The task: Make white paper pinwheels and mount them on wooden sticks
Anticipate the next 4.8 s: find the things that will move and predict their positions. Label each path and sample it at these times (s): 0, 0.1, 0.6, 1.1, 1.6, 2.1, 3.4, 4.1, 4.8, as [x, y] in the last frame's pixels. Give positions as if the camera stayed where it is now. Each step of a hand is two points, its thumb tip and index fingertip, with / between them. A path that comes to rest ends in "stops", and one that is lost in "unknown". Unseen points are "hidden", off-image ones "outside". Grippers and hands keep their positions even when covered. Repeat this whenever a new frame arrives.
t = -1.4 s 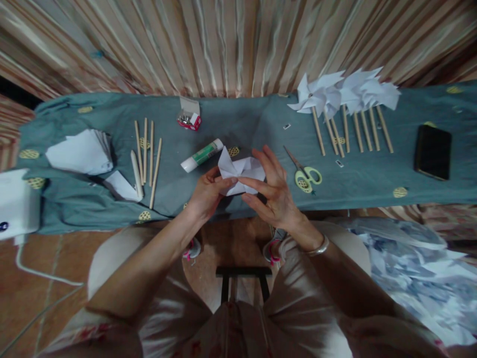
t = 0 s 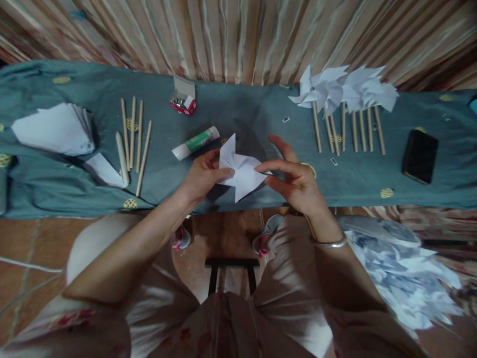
left hand: [236, 173]/[233, 152] [237, 174]/[234, 152] [239, 177]/[236, 153] [240, 180]/[239, 157] [243, 181]/[240, 158] [243, 180]/[240, 157] [247, 178]/[242, 158] stops
right hand: [261, 178]/[256, 171] [260, 180]/[254, 173] [254, 186]/[249, 177] [254, 192]/[244, 188] [250, 186]/[248, 186] [246, 183]/[251, 183] [248, 178]/[254, 181] stops

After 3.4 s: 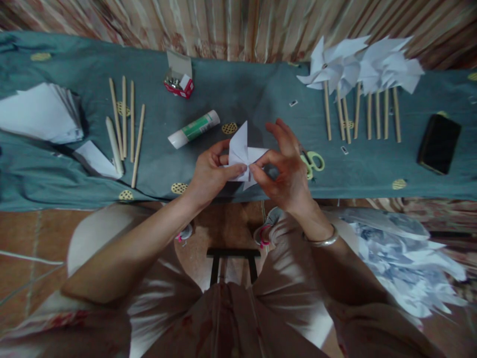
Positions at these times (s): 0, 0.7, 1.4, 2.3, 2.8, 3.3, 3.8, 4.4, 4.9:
left hand: [249, 168]/[244, 145] [250, 168]/[244, 143] [250, 164]/[243, 146] [249, 165]/[246, 150] [249, 165]/[246, 150] [249, 164]/[244, 149] [251, 165]/[246, 150] [253, 166]/[248, 151] [254, 167]/[249, 154]

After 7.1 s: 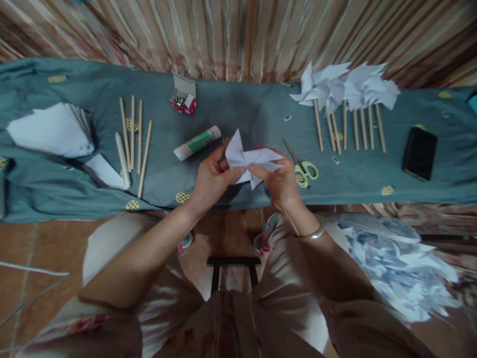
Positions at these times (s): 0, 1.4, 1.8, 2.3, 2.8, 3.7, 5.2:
left hand: [249, 170]/[242, 147] [244, 173]/[244, 175] [244, 173]/[243, 175] [243, 173]/[243, 174] [243, 172]/[243, 175] [253, 173]/[248, 168] [246, 169]/[240, 173]
right hand: [247, 165]/[256, 150] [244, 173]/[251, 160] [242, 173]/[252, 160] [244, 173]/[252, 160] [242, 173]/[251, 158] [245, 167]/[253, 156] [256, 170]/[243, 164]

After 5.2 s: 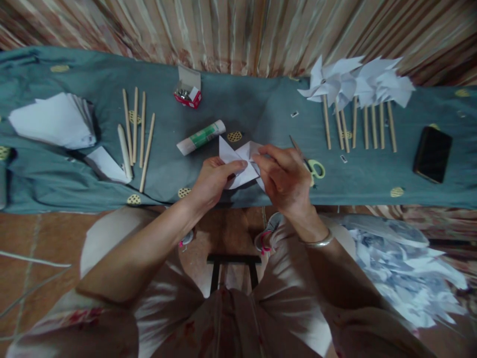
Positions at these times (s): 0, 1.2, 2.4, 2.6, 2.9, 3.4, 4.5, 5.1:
white paper pinwheel: [244, 163] [242, 166] [243, 159] [244, 163] [243, 163] [241, 164] [226, 157] [178, 136]
left hand: [251, 164]/[245, 168] [249, 164]/[237, 174] [244, 162]/[239, 164] [246, 166]/[241, 165] [244, 167]/[240, 165] [242, 166]/[239, 166] [225, 158]/[223, 161] [175, 137]/[179, 139]
right hand: [261, 166]/[248, 160] [255, 170]/[240, 162] [261, 156]/[253, 158] [247, 164]/[248, 169] [242, 165]/[253, 172] [237, 164]/[248, 171] [261, 136]/[253, 146] [217, 118]/[215, 125]

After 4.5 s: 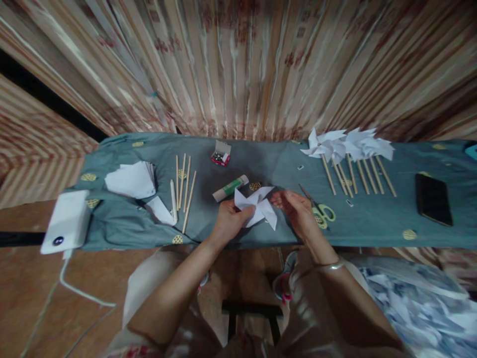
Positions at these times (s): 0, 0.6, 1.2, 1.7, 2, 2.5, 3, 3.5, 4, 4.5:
white paper pinwheel: [256, 206] [226, 194] [206, 191] [205, 192] [203, 193] [210, 193] [237, 196] [248, 190] [246, 190] [259, 199]
small metal thumbtack: hidden hidden hidden hidden hidden [245, 184] [253, 190] [261, 196] [270, 203] [263, 202]
left hand: [257, 207]/[254, 209] [225, 195]/[225, 194] [205, 193]/[205, 192] [204, 195]/[205, 191] [202, 194]/[203, 193] [208, 195]/[208, 193] [236, 195]/[234, 197] [248, 193]/[244, 194] [246, 192]/[245, 191] [261, 201]/[258, 201]
right hand: [284, 192]/[276, 197] [249, 178]/[246, 181] [222, 157]/[221, 161] [219, 157]/[219, 159] [220, 153]/[220, 155] [245, 187]/[247, 185] [262, 209]/[255, 206] [262, 211]/[255, 210] [273, 205]/[270, 206] [265, 202]/[263, 202]

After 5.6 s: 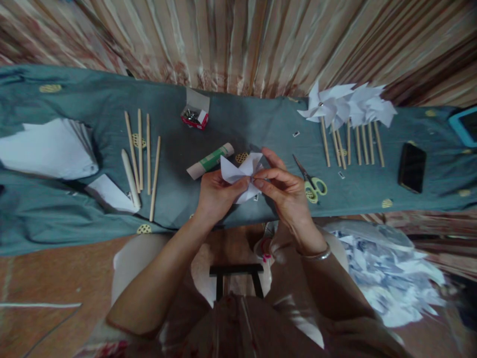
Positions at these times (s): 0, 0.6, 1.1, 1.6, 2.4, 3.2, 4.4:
right hand: [255, 183]/[252, 179] [253, 182]/[255, 179] [251, 182]/[255, 179] [253, 182]/[264, 155] [252, 186]/[262, 172] [253, 193]/[252, 189] [254, 187]/[255, 184]

